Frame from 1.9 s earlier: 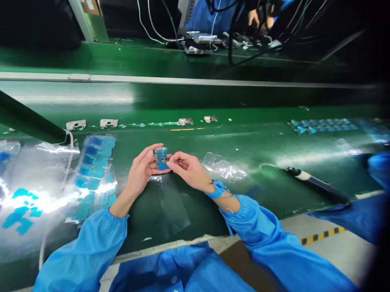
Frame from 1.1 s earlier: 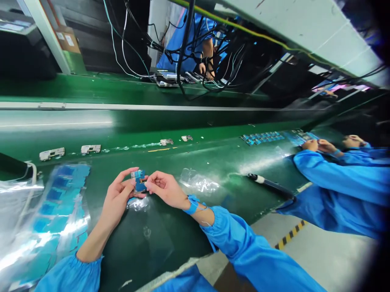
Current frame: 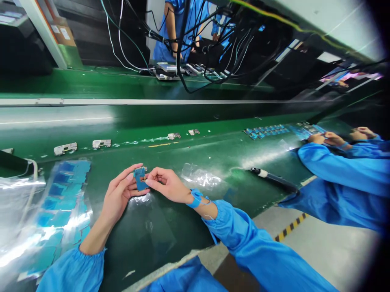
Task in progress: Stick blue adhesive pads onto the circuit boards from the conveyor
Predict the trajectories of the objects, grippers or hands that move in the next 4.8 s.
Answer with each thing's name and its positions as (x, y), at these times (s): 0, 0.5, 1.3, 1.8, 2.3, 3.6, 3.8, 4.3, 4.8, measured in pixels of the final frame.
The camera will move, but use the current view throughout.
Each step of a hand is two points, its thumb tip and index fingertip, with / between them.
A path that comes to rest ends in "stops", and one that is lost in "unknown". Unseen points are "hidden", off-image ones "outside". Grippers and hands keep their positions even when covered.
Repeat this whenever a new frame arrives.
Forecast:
small circuit board: (141, 178) (146, 177) (147, 175) stops
blue adhesive pad: (141, 179) (145, 177) (147, 176) stops

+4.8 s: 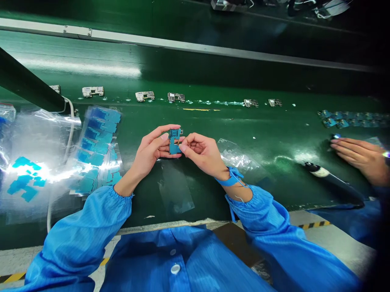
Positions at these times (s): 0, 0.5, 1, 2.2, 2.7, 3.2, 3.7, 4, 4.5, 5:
small circuit board: (175, 141) (174, 141) (165, 137) (225, 89) stops
blue adhesive pad: (175, 142) (174, 141) (165, 137) (225, 89) stops
small circuit board: (93, 92) (93, 92) (93, 92) (93, 92) (114, 83) (119, 123) (150, 137) (149, 133) (141, 125) (154, 135)
blue adhesive pad: hidden hidden hidden hidden (162, 152) (162, 152) (166, 145) (169, 141) (173, 133) (174, 136)
blue adhesive pad: hidden hidden hidden hidden (151, 147) (151, 147) (154, 137) (156, 131) (159, 121) (172, 122)
clear plastic backing film: hidden hidden hidden hidden (157, 149) (157, 149) (166, 144) (167, 141) (160, 123) (166, 124)
left hand: (172, 133)/(178, 128) (181, 142)/(178, 125) (184, 148)/(173, 122) (166, 130)/(170, 130) (146, 120)/(128, 106) (134, 114)/(136, 102) (168, 140)/(148, 151) (168, 139)/(159, 142) (155, 125)/(149, 114) (174, 133)/(167, 138)
right hand: (178, 146)/(184, 150) (177, 146)/(183, 149) (184, 140)/(181, 146) (133, 89)/(132, 84) (111, 77)/(117, 76) (163, 152)/(158, 135) (169, 145)/(166, 141) (170, 147)/(173, 149) (179, 141)/(184, 140) (177, 140)/(178, 142)

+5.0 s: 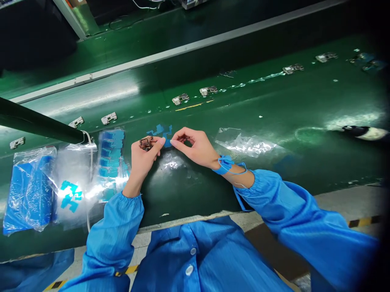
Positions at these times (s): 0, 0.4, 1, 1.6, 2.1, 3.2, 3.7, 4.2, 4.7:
small circuit board: (147, 144) (148, 143) (160, 142) (163, 142) (162, 146) (158, 157) (158, 159) stops
blue adhesive pad: (168, 140) (169, 135) (168, 138) (165, 143) (165, 145) (163, 150) stops
left hand: (166, 137)/(163, 143) (157, 131)/(163, 134) (159, 133)/(165, 128) (166, 138)/(164, 130) (162, 136)/(166, 130) (160, 135)/(170, 132) stops
right hand: (170, 143)/(173, 144) (173, 137)/(176, 141) (169, 143)/(175, 146) (169, 148)/(175, 151) (168, 150)/(174, 151) stops

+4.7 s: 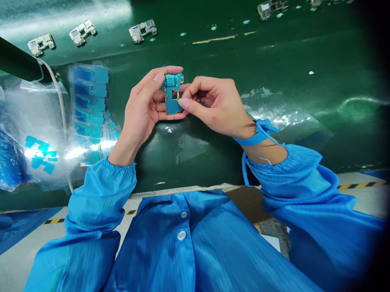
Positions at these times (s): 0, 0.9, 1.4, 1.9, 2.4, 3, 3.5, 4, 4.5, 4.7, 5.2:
small circuit board: (173, 93) (173, 95) (173, 96) (168, 94) (168, 103) outside outside stops
blue adhesive pad: (173, 94) (172, 97) (172, 97) (167, 95) (168, 107) (208, 59) outside stops
small circuit board: (41, 44) (41, 44) (41, 44) (41, 44) (41, 44) (41, 44) outside hidden hidden (99, 99) outside
blue adhesive pad: (161, 41) (161, 41) (161, 41) (161, 41) (161, 41) hidden hidden hidden (151, 68) (175, 46) (215, 11)
clear plastic backing film: hidden hidden hidden hidden (154, 71) hidden hidden (124, 74) (161, 72) (175, 78) (11, 148)
left hand: (169, 69)/(182, 71) (158, 67)/(181, 72) (169, 85)/(180, 71) (185, 94)/(177, 63) (181, 80)/(177, 84) (155, 62)/(167, 79) (128, 53)/(153, 87) (87, 49)/(106, 29) (168, 81)/(159, 79) (184, 105)/(176, 109) (17, 139)/(13, 150)
right hand: (174, 103)/(188, 104) (171, 107)/(187, 105) (173, 107)/(186, 106) (183, 87)/(188, 93) (174, 102)/(179, 111) outside (86, 53)/(81, 38) (126, 78)/(133, 73) (169, 77)/(169, 75) (188, 62)/(192, 50) (206, 48)/(209, 34)

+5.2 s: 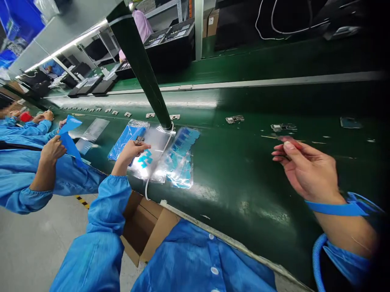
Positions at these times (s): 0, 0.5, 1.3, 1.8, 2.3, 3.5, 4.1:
small circuit board: (139, 142) (185, 147) (234, 149) (234, 148) (236, 152) (245, 160) (245, 160)
blue adhesive pad: (285, 140) (271, 147) hidden hidden (247, 158) stops
left hand: (153, 146)/(147, 149) (185, 135)/(187, 139) (256, 162)/(249, 148) (239, 149)/(246, 142) (248, 153)/(250, 145) (244, 148)/(254, 151) (244, 148)/(255, 152)
right hand: (278, 148)/(282, 140) (269, 151)/(270, 140) unknown

